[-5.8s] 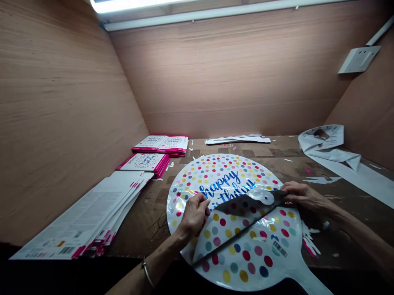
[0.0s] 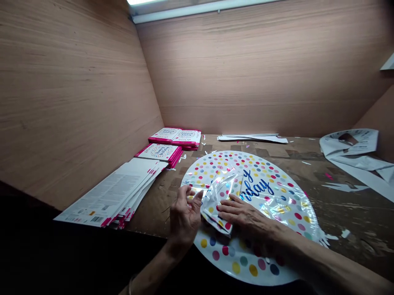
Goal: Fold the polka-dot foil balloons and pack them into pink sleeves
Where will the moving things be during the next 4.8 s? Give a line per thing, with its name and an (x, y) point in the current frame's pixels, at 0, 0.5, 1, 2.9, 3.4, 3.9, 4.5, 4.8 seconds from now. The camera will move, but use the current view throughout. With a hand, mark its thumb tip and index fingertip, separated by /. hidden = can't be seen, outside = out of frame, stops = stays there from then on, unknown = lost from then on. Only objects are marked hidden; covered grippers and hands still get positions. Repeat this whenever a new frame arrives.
polka-dot foil balloon: (220, 202) (226, 183) (227, 183) (229, 207) (272, 170) (279, 183) (287, 199) (290, 201)
pink and white printed sleeve: (106, 193) (106, 193) (106, 193) (113, 193) (211, 199) (227, 207) (223, 202) (223, 202)
left hand: (207, 195)/(204, 195) (220, 173)/(217, 177) unknown
right hand: (230, 227)/(218, 220) (234, 174)/(237, 180) (233, 176)/(232, 170) (243, 208)/(233, 205) (271, 178)/(272, 173) unknown

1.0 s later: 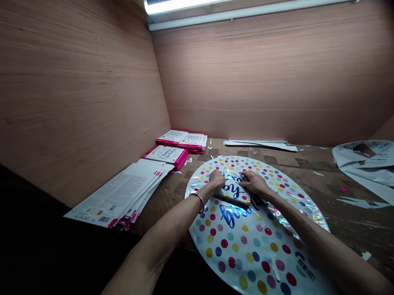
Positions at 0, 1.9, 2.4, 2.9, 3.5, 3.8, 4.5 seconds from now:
polka-dot foil balloon: (233, 190) (235, 216) (283, 180) (290, 195) (299, 212) (302, 215) (297, 232)
pink and white printed sleeve: (116, 191) (124, 192) (218, 206) (234, 216) (230, 210) (230, 211) (233, 215)
right hand: (240, 183)/(239, 177) (251, 218)/(240, 214) (282, 189)/(283, 184) unknown

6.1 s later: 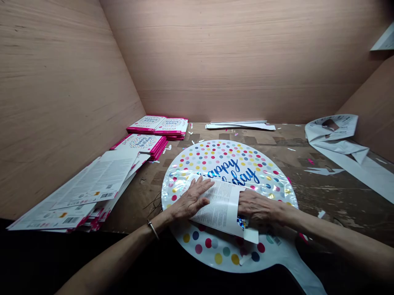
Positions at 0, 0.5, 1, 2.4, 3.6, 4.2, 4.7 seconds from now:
pink and white printed sleeve: (214, 205) (208, 199) (209, 201) (202, 195) (198, 208) (194, 202) (197, 196)
left hand: (211, 202)/(214, 184) (206, 194)/(209, 180) (207, 199)/(211, 184) (227, 212)/(226, 192) (192, 254)/(196, 247) (186, 248)/(194, 235) (192, 229)/(193, 235)
right hand: (239, 216)/(226, 219) (225, 211)/(219, 211) unknown

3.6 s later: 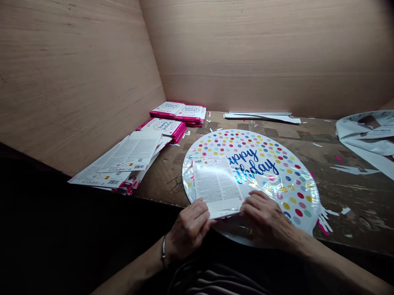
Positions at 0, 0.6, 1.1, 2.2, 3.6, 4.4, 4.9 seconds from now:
pink and white printed sleeve: (217, 185) (213, 180) (216, 175) (245, 176) (233, 214) (207, 112) (202, 108)
left hand: (213, 220)/(215, 216) (207, 215)/(215, 205) (212, 201)/(212, 207) (244, 147)/(248, 149) (248, 162)/(241, 159) (177, 103)/(178, 105) unknown
right hand: (243, 212)/(243, 215) (237, 209)/(232, 202) (232, 196)/(234, 202) (276, 152)/(255, 152) (257, 174)/(246, 167) (255, 169)/(249, 173) unknown

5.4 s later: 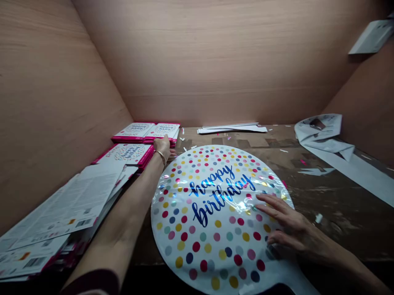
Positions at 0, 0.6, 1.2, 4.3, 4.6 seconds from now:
polka-dot foil balloon: (222, 209) (227, 216) (218, 197) (244, 223) (227, 249)
left hand: (181, 134)/(180, 137) (234, 222)/(234, 198) (197, 182)/(191, 195) outside/(251, 240) outside/(259, 254)
right hand: (270, 235)/(256, 206) (238, 214)/(242, 218) (255, 193)/(242, 172) unknown

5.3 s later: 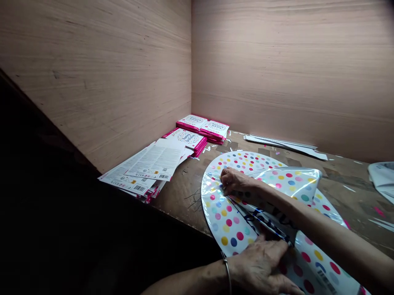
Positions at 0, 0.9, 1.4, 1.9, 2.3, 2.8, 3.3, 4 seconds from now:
polka-dot foil balloon: (277, 205) (274, 213) (279, 223) (271, 218) (267, 214) (261, 208) (261, 185) (265, 187)
left hand: outside/(293, 261) (259, 258)/(253, 229) (256, 263)/(266, 218) (282, 277)/(282, 248) unknown
right hand: (225, 196)/(227, 190) (301, 281)/(277, 263) (257, 202)/(246, 186) (264, 180)/(258, 170) (294, 163)/(286, 154) (267, 230)/(251, 221) (274, 180)/(269, 183) (267, 181)/(271, 183)

